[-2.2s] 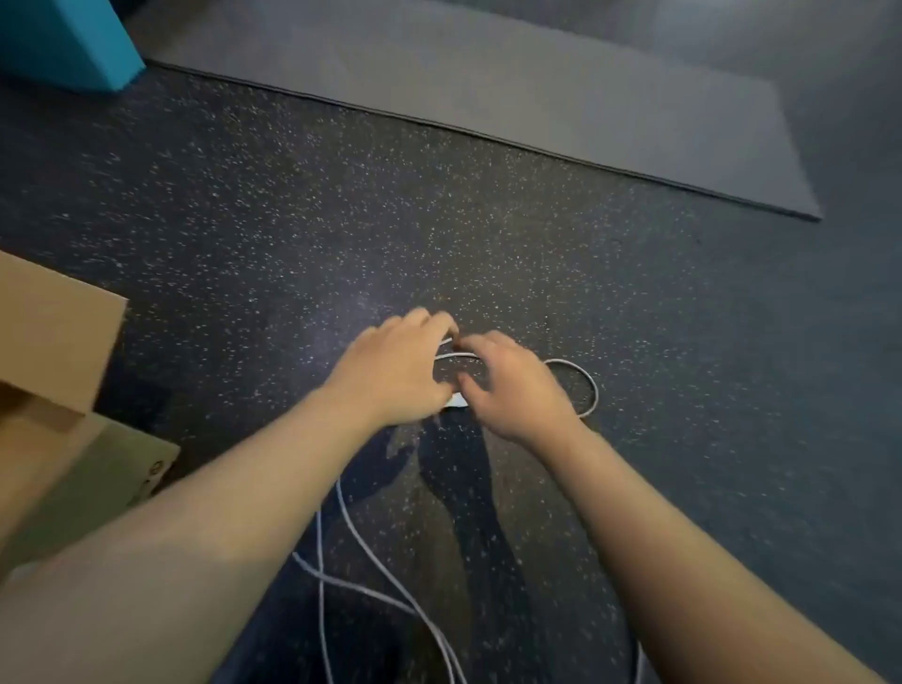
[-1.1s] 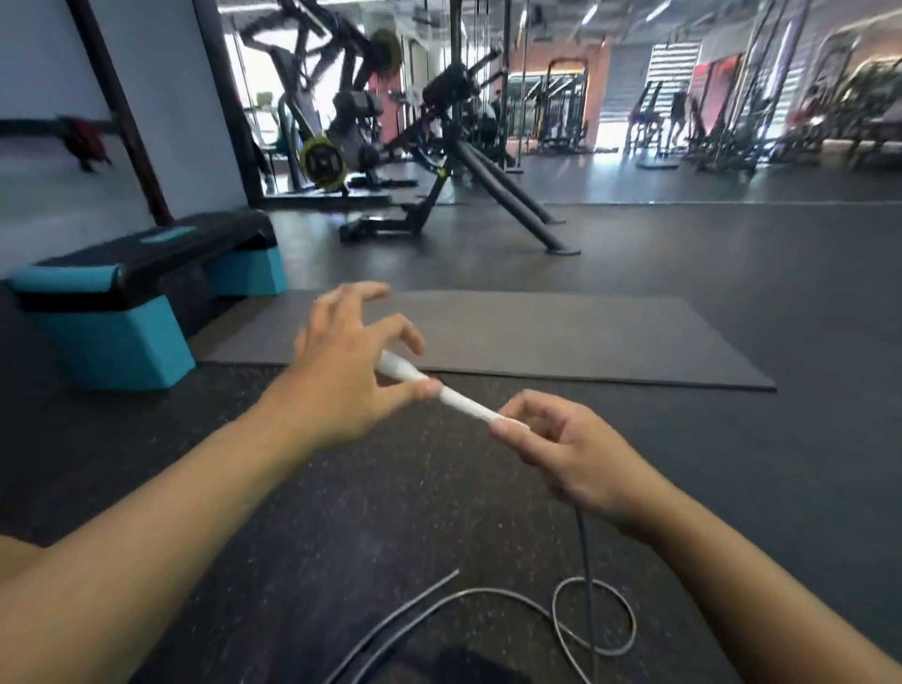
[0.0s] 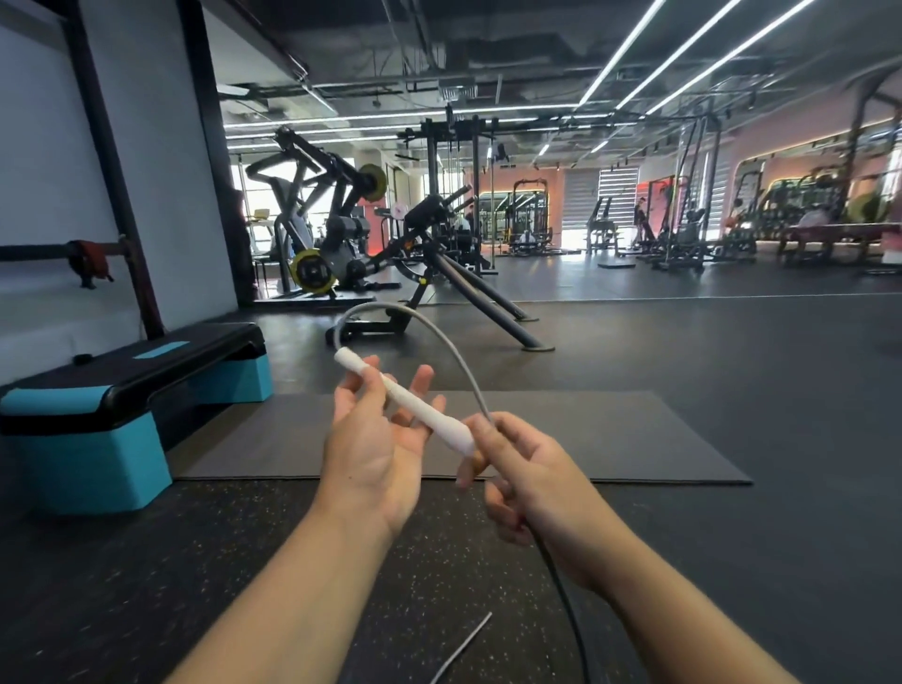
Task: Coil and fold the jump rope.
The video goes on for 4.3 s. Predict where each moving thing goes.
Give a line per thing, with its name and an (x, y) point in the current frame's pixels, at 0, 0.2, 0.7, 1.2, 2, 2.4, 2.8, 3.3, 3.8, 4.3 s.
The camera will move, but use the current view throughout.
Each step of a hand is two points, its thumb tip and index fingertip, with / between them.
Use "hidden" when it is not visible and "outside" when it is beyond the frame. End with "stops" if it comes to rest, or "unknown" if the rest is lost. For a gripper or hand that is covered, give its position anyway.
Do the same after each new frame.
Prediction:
grey jump rope with white handle: (420, 406) (422, 397) (415, 473) (385, 394) (474, 384) (467, 441) (451, 438) (434, 312) (468, 362) (519, 451)
left hand: (380, 370)/(388, 355) (379, 369)/(345, 361) (512, 400)/(486, 444) (388, 291)/(415, 336) (412, 378)/(416, 399) (521, 318)/(522, 349) (491, 355)/(445, 391) (327, 268)/(362, 296) (428, 400)/(448, 404) (498, 340)/(553, 310)
right hand: (472, 423)/(456, 438) (475, 421)/(469, 443) (472, 426)/(495, 432) (561, 387)/(601, 430) (544, 326)/(522, 371) (496, 342)/(525, 389) (536, 392)/(564, 415) (531, 448)/(536, 448) (493, 355)/(480, 377) (501, 380)/(519, 399)

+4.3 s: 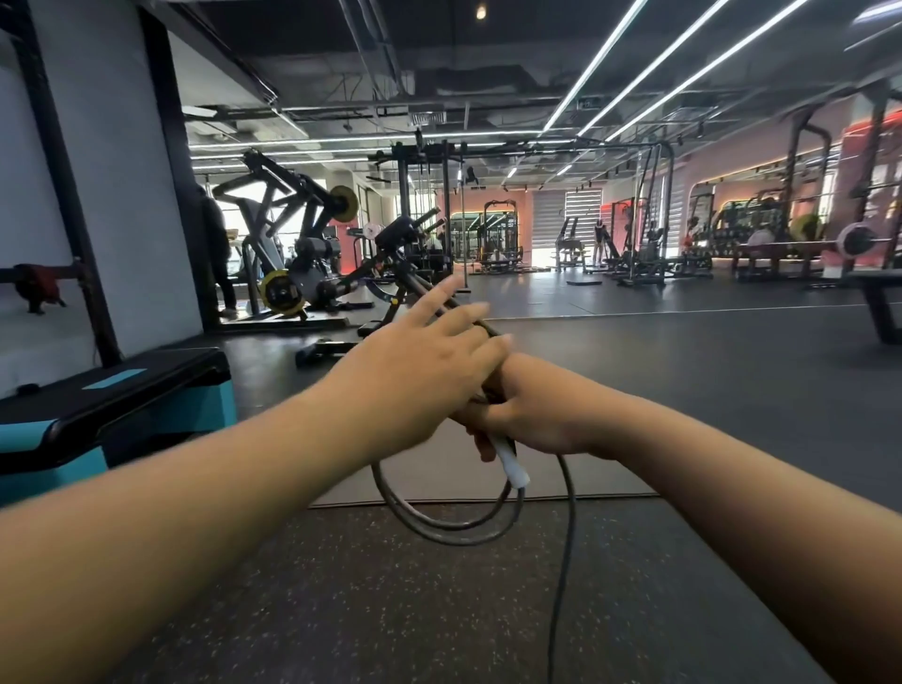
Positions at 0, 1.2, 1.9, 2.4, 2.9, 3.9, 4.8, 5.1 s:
grey jump rope with white handle: (472, 479) (352, 439) (400, 321) (470, 370) (503, 445) (393, 455) (394, 312) (386, 358)
left hand: (450, 369)/(504, 338) (341, 386)/(325, 413) (385, 333)/(418, 333) (439, 394)/(371, 353) (461, 351)/(474, 322) (401, 428)/(376, 430) (392, 332)/(427, 335) (417, 368)/(421, 383)
right hand: (454, 409)/(472, 427) (578, 412)/(637, 437) (427, 370)/(429, 355) (462, 348)/(471, 373) (477, 407)/(488, 398) (533, 380)/(586, 395) (412, 355)/(408, 369) (434, 367)/(444, 391)

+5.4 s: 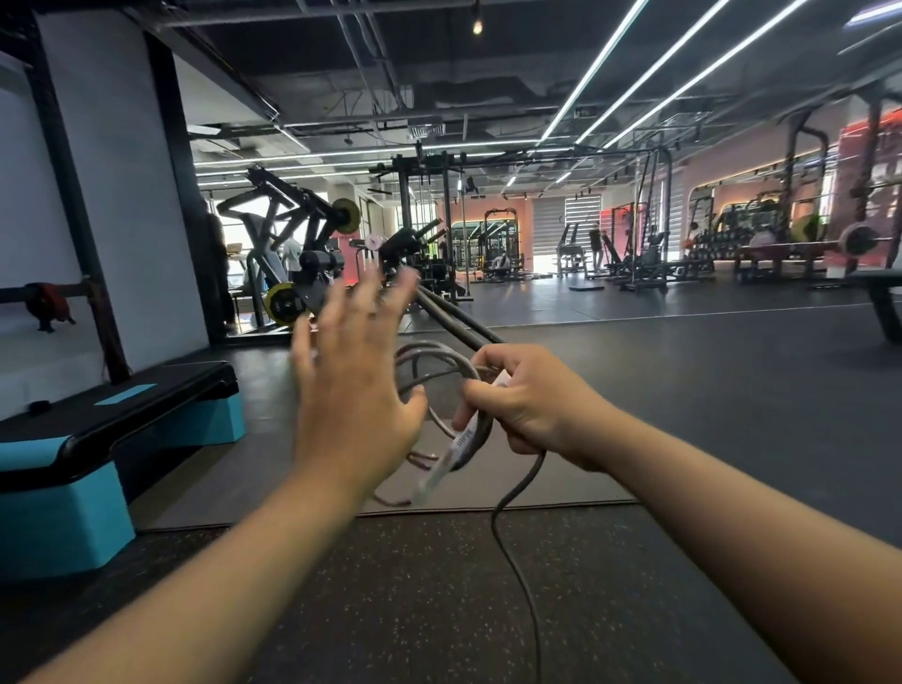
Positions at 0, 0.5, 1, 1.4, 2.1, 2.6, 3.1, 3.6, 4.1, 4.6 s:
grey jump rope with white handle: (448, 416) (468, 471) (485, 502) (476, 466) (501, 506) (378, 485) (451, 338) (441, 340) (443, 330) (444, 407)
left hand: (442, 391)/(418, 306) (457, 403)/(472, 389) (488, 414)/(506, 402) (454, 377)/(452, 372) (476, 469)/(463, 455) (360, 440)/(355, 439) (425, 357)/(424, 377) (443, 370)/(471, 384) (481, 366)/(333, 348) (469, 361)/(478, 329)
right hand: (464, 394)/(469, 395) (454, 423)/(467, 339) (471, 449)/(462, 340) (472, 438)/(485, 454) (475, 458)/(491, 463) (562, 401)/(636, 398) (476, 372)/(450, 394) (466, 371)/(449, 405) (485, 357)/(498, 385) (481, 368)/(505, 384)

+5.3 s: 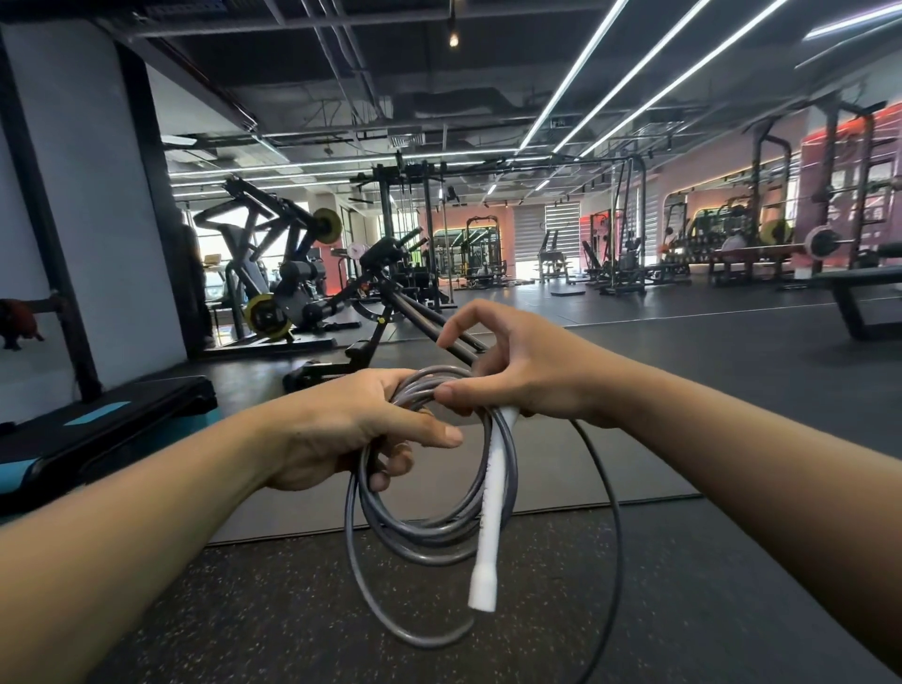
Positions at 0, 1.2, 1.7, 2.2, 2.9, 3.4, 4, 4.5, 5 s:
grey jump rope with white handle: (444, 487) (470, 508) (436, 494) (434, 493) (385, 371) (421, 368) (460, 480) (386, 445) (419, 318)
left hand: (460, 447)/(465, 407) (498, 428)/(482, 429) (447, 395)/(436, 408) (443, 390)/(433, 404) (297, 305)/(314, 347) (352, 356)/(364, 381) (492, 416)/(477, 427) (380, 330)/(355, 376) (334, 320)/(377, 344)
right hand: (442, 395)/(444, 349) (467, 289)/(454, 325) (442, 316)/(465, 389) (432, 334)/(445, 364) (486, 385)/(447, 421) (442, 335)/(458, 385) (458, 415)/(478, 431) (551, 390)/(601, 410) (459, 365)/(454, 352)

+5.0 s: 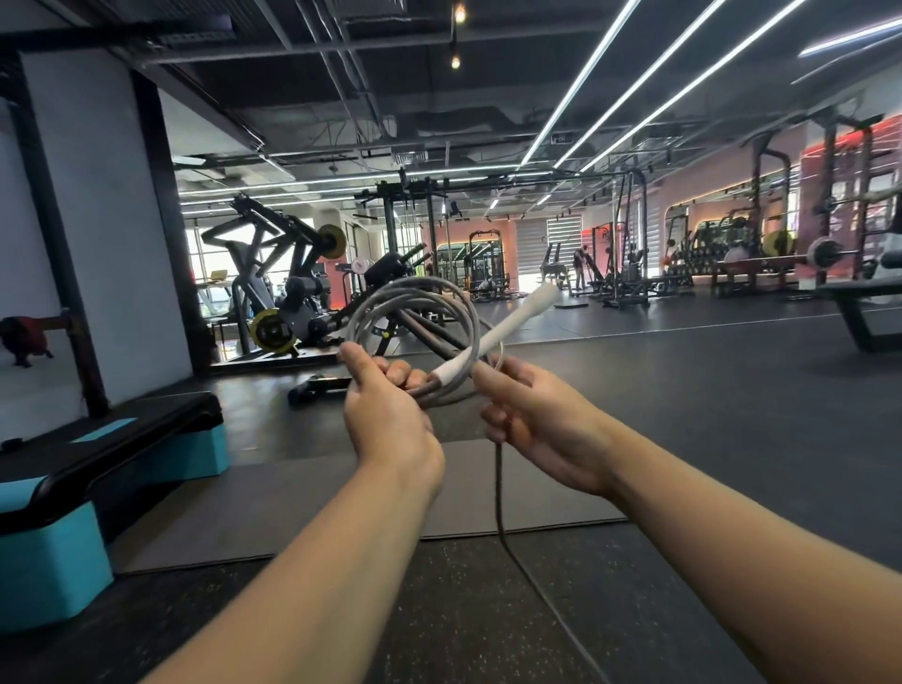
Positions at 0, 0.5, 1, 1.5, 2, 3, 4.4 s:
grey jump rope with white handle: (427, 338) (448, 385) (466, 450) (357, 443) (401, 352) (451, 497) (386, 445)
left hand: (344, 341)/(386, 365) (445, 394)/(342, 324) (433, 396)/(445, 391) (342, 410)/(333, 423) (409, 381)/(423, 383) (479, 443)/(486, 390) (372, 380)/(378, 382)
right hand: (466, 385)/(461, 372) (440, 356)/(459, 381) (464, 412)/(474, 402) (515, 376)/(546, 415) (396, 390)/(394, 399) (480, 459)/(473, 423) (525, 381)/(535, 419)

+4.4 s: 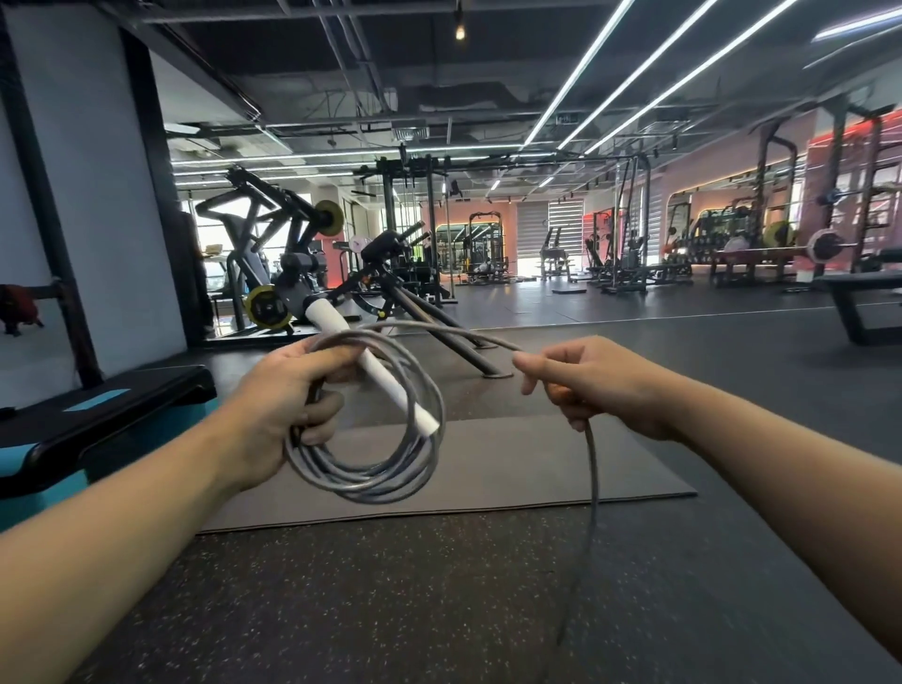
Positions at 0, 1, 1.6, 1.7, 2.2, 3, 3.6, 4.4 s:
grey jump rope with white handle: (374, 416) (431, 386) (452, 425) (447, 431) (389, 313) (439, 378) (460, 430) (80, 334)
left hand: (360, 350)/(367, 353) (444, 433)/(439, 499) (468, 391)/(461, 386) (474, 388)/(454, 392) (334, 284)/(346, 311) (427, 369)/(308, 270) (435, 380)/(436, 367) (40, 318)/outside
right hand: (514, 356)/(524, 395) (430, 341)/(438, 353) (465, 371)/(463, 354) (463, 374)/(475, 366) (531, 360)/(535, 386) (441, 338)/(455, 360) (465, 380)/(468, 378) (110, 309)/(83, 275)

